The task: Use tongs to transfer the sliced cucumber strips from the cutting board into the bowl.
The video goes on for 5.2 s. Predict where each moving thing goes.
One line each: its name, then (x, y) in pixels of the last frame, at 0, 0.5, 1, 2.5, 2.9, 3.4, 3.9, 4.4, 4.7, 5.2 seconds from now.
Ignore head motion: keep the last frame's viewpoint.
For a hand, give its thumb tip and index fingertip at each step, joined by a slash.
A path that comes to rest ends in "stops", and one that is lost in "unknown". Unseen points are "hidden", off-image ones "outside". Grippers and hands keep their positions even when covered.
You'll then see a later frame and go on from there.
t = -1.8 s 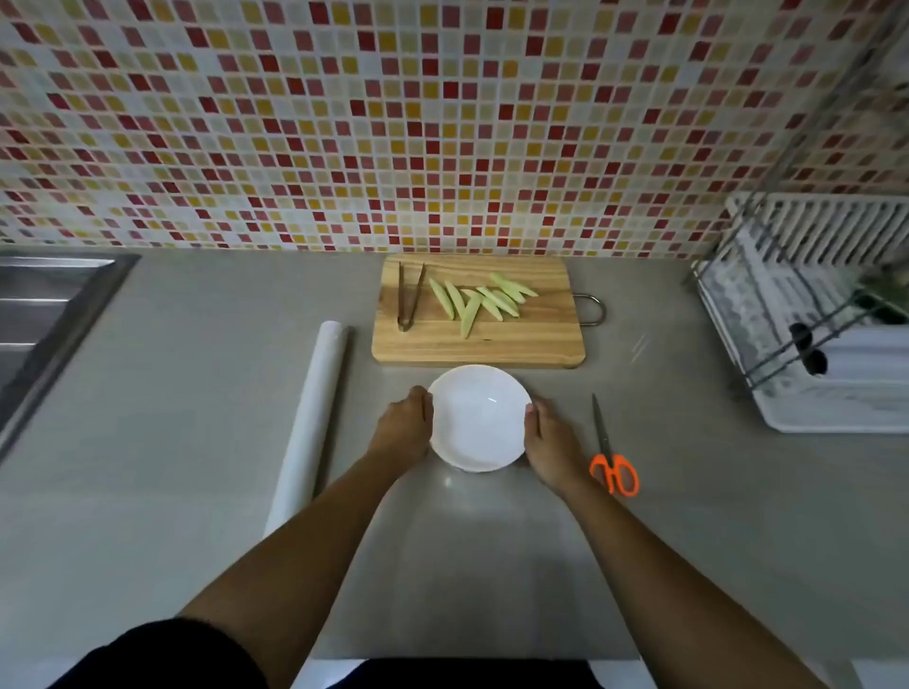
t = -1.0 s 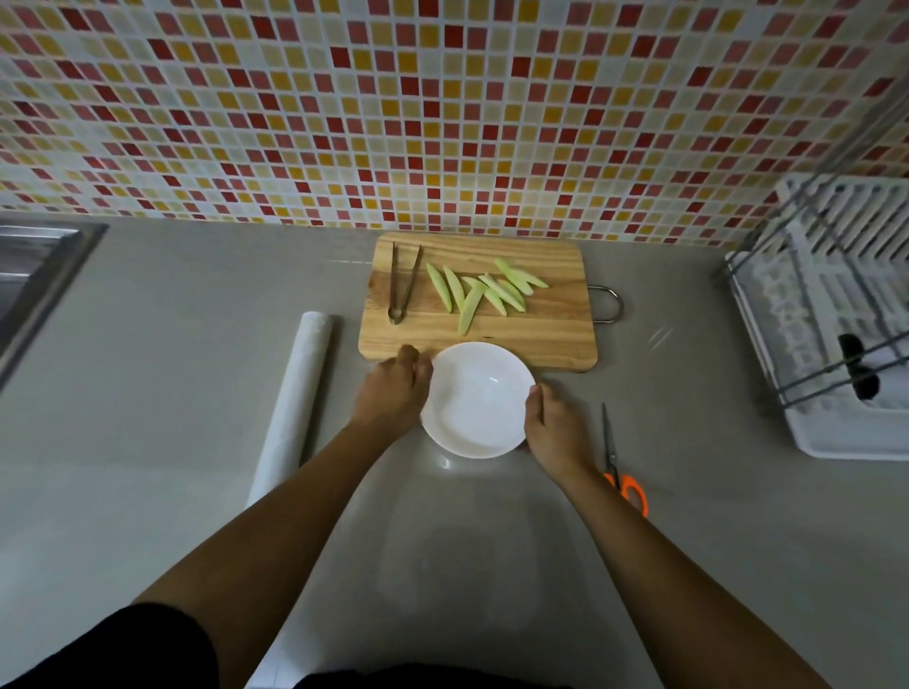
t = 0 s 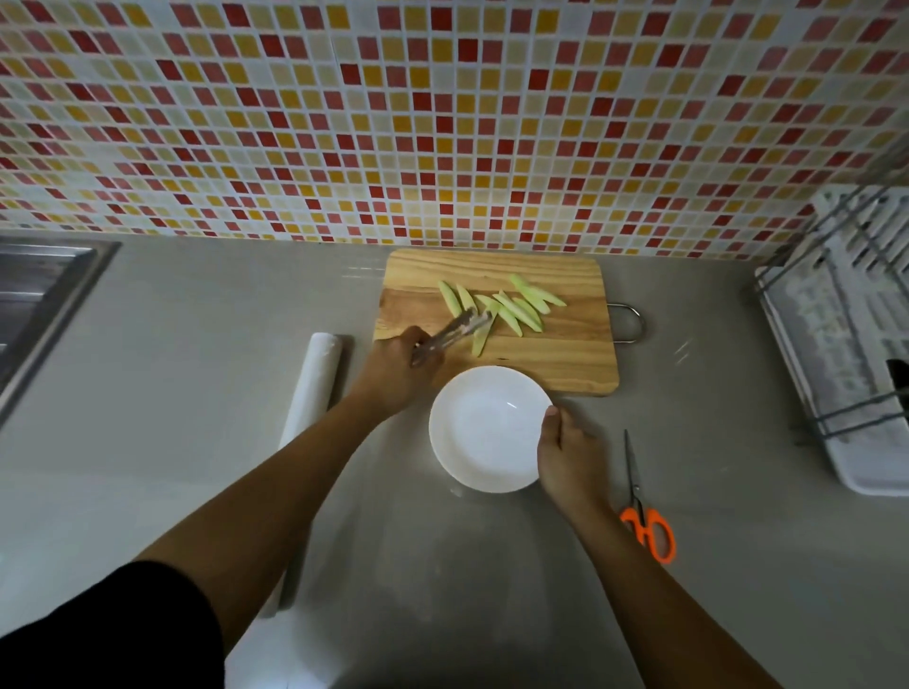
metal tongs: (450, 334) (457, 347) (450, 345) (453, 316) (463, 316) (440, 309) (472, 328) (467, 397) (471, 301) (494, 288)
wide cucumber strip: (483, 330) (493, 326) (502, 328) (486, 458) stops
pair of long cucumber strips: (457, 300) (457, 300) (457, 300) (461, 304) (467, 301) (459, 299) (510, 323) (483, 437) stops
left hand: (433, 347)/(425, 346) (448, 357)/(427, 356) (430, 353)/(423, 351) (452, 319)/(432, 332) (464, 330)/(449, 320) (430, 316)/(419, 322) (436, 348)/(447, 344) (447, 397)/(454, 381) (453, 308)/(459, 286) (477, 282)/(490, 258)

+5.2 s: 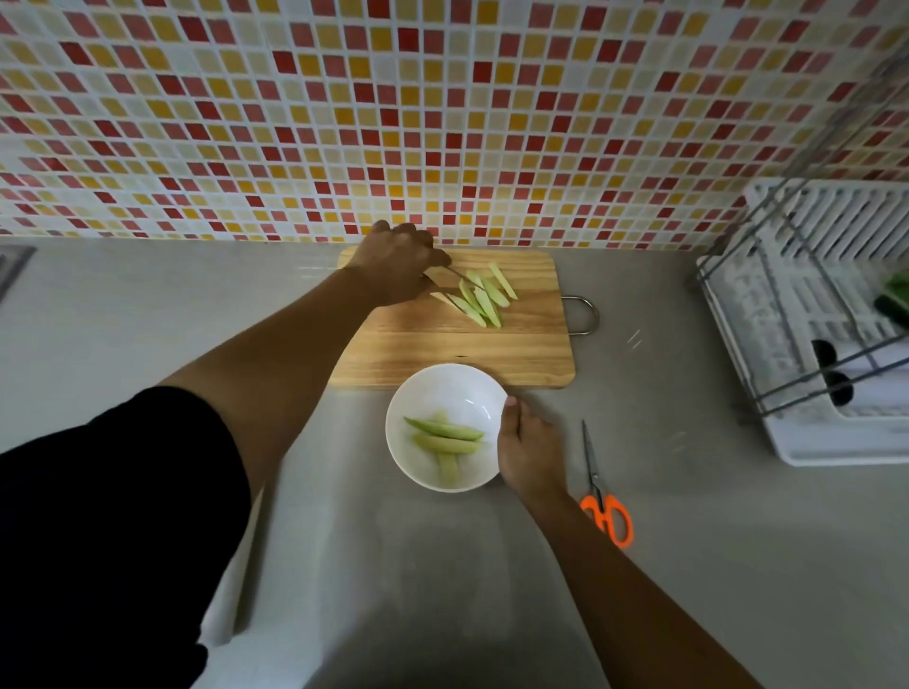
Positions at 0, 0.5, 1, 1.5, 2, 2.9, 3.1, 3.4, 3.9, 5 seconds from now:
metal tongs: (449, 286) (441, 292) (439, 295) (432, 302) (429, 378) (463, 283) (474, 287) (471, 292) (455, 318) (480, 275)
pair of thin cucumber strips: (467, 307) (462, 314) (460, 314) (448, 314) (458, 392) (450, 412) stops
pair of cucumber strips: (484, 304) (484, 304) (484, 304) (484, 304) (484, 304) (484, 304) (494, 303) (495, 303) (491, 329) (441, 425)
left hand: (432, 280)/(444, 255) (432, 287)/(429, 273) (425, 285)/(431, 275) (415, 296)/(415, 297) (394, 363)/(407, 364) (445, 284)/(457, 263) (455, 277)/(457, 267) (459, 282)/(449, 276) (418, 316)/(426, 318) (459, 269)/(463, 255)

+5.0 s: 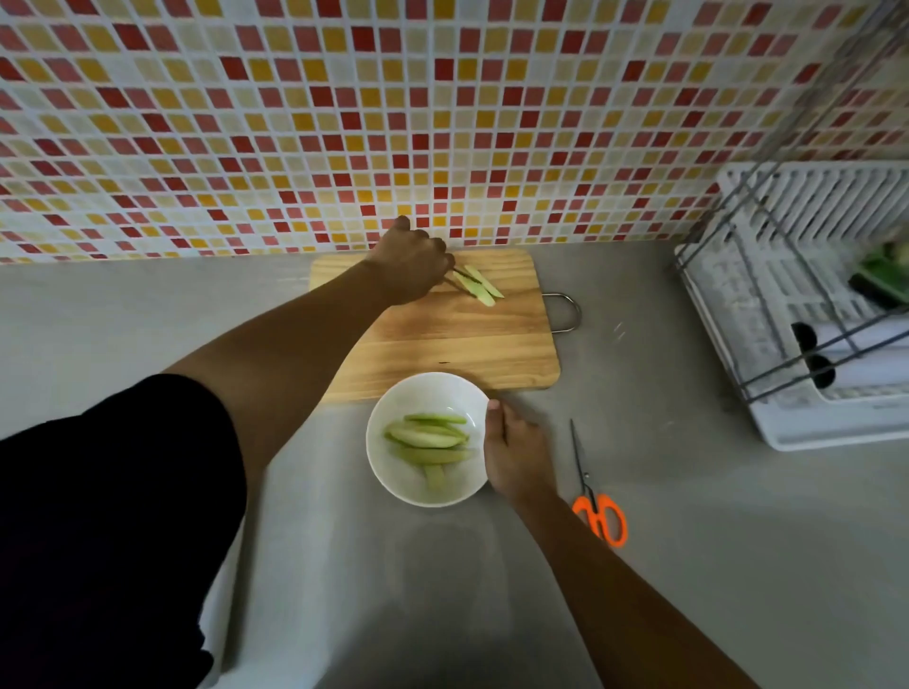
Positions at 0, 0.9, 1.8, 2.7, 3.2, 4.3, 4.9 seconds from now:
metal tongs: (457, 278) (423, 328) (409, 415) (477, 274) (443, 318) (349, 300) (342, 324)
cucumber strip: (474, 288) (448, 355) (425, 452) (428, 530) stops
slim cucumber strip: (484, 281) (484, 281) (484, 281) (486, 282) (466, 339) (408, 553) (408, 553)
left hand: (435, 273)/(439, 258) (406, 325)/(406, 319) (392, 405)/(397, 401) (459, 269)/(455, 258) (405, 308)/(416, 309) (351, 314)/(335, 318) (374, 399)/(375, 419)

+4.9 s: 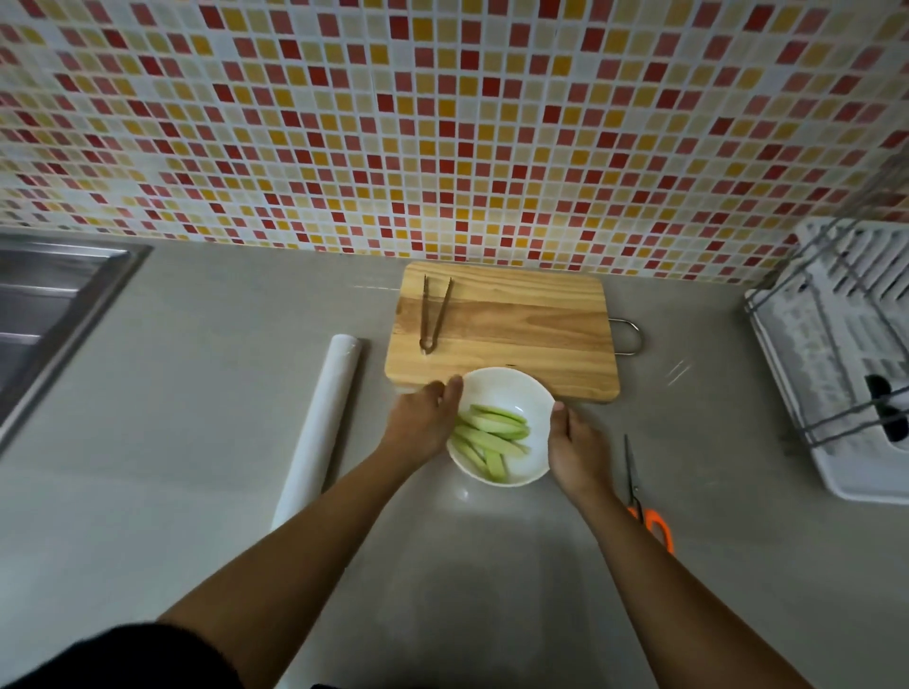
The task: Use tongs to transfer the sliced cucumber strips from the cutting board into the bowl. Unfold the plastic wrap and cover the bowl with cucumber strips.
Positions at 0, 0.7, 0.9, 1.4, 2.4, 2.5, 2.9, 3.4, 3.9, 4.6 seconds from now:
white bowl: (501, 426) (491, 493) stops
roll of plastic wrap: (313, 446) (313, 446) (313, 446) (324, 447) (521, 355) (515, 343) (528, 293) (537, 252) (553, 229) (524, 215)
left hand: (453, 379)/(448, 401) (385, 409)/(391, 436) (278, 399)/(290, 415) (341, 400)/(315, 405) (545, 307)/(527, 276) (536, 295)/(519, 267) (548, 261)/(530, 208) (550, 228)/(533, 174) (553, 204)/(554, 195) (525, 200)/(520, 190)
right hand: (560, 404)/(544, 420) (559, 459)/(545, 472) (559, 459)/(550, 469) (574, 428)/(586, 410) (614, 160)/(614, 160) (645, 138)/(640, 137) (610, 172)/(665, 126) (595, 218)/(594, 231) (591, 269)/(594, 275) (550, 290)/(556, 300)

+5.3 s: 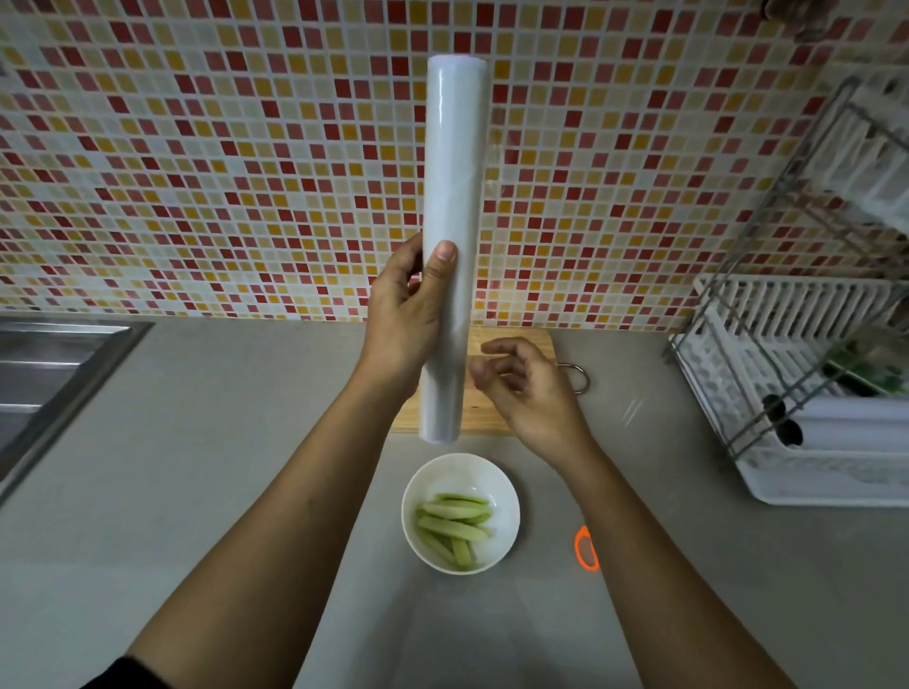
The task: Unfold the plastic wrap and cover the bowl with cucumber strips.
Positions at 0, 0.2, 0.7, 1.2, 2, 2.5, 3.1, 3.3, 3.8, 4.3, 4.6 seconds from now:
roll of plastic wrap: (449, 251) (449, 252) (443, 269) (468, 408) (473, 467) (475, 461) (478, 455) (476, 465) (481, 453) (465, 438) (461, 397)
left hand: (444, 241)/(446, 240) (441, 240)/(450, 245) (434, 246)/(454, 260) (466, 353)/(490, 367) (493, 424)/(477, 430) (492, 417)/(474, 422) (504, 424)/(473, 431) (486, 429)/(485, 452) (493, 422)/(483, 411) (485, 418)/(453, 395) (477, 385)/(449, 360)
right hand: (467, 362)/(480, 357) (473, 381)/(481, 384) (480, 418)/(484, 416) (504, 348)/(485, 373) (537, 383)/(510, 397) (536, 360)/(511, 377) (547, 404)/(535, 423) (548, 407)/(540, 425) (558, 338)/(511, 358) (574, 306)/(568, 309) (523, 343)/(492, 353)

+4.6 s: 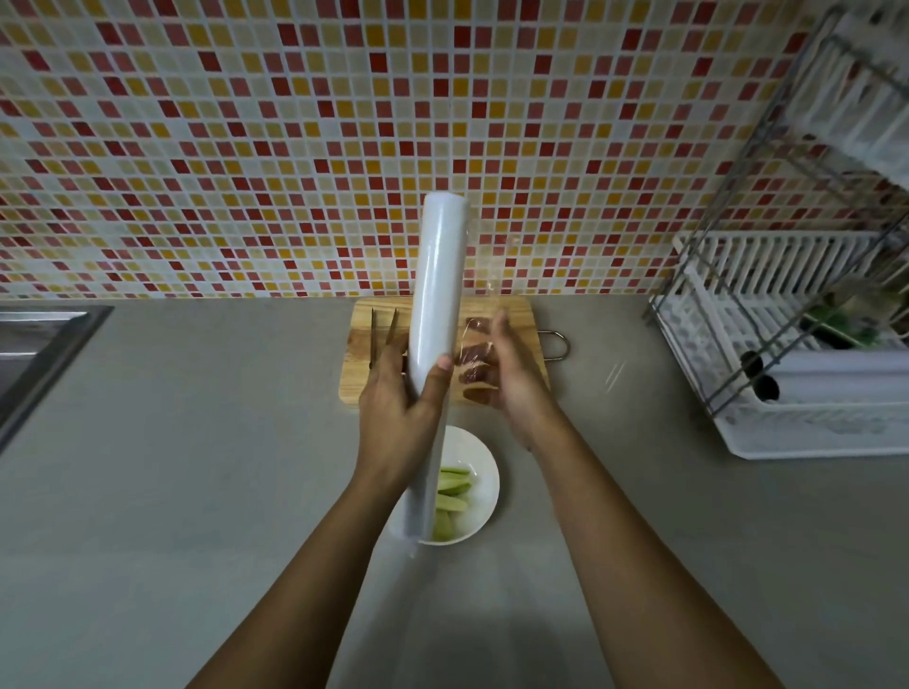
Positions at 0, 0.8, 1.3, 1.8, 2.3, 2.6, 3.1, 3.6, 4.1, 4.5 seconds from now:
roll of plastic wrap: (430, 367) (440, 369) (440, 450) (407, 467) (373, 475) (371, 478) (368, 488) stops
left hand: (445, 354)/(417, 329) (454, 345)/(434, 351) (462, 423)/(432, 419) (433, 442)/(390, 435) (378, 444)/(369, 445) (376, 445)/(362, 443) (369, 452)/(362, 444) (372, 455)/(349, 424) stops
right hand: (493, 308)/(462, 320) (555, 333)/(536, 344) (570, 406)/(552, 418) (526, 437)/(511, 452) (512, 439)/(499, 454) (512, 441)/(498, 452) (512, 443)/(496, 454) (496, 451)/(489, 443) (528, 447)/(479, 463) (503, 440)/(506, 420)

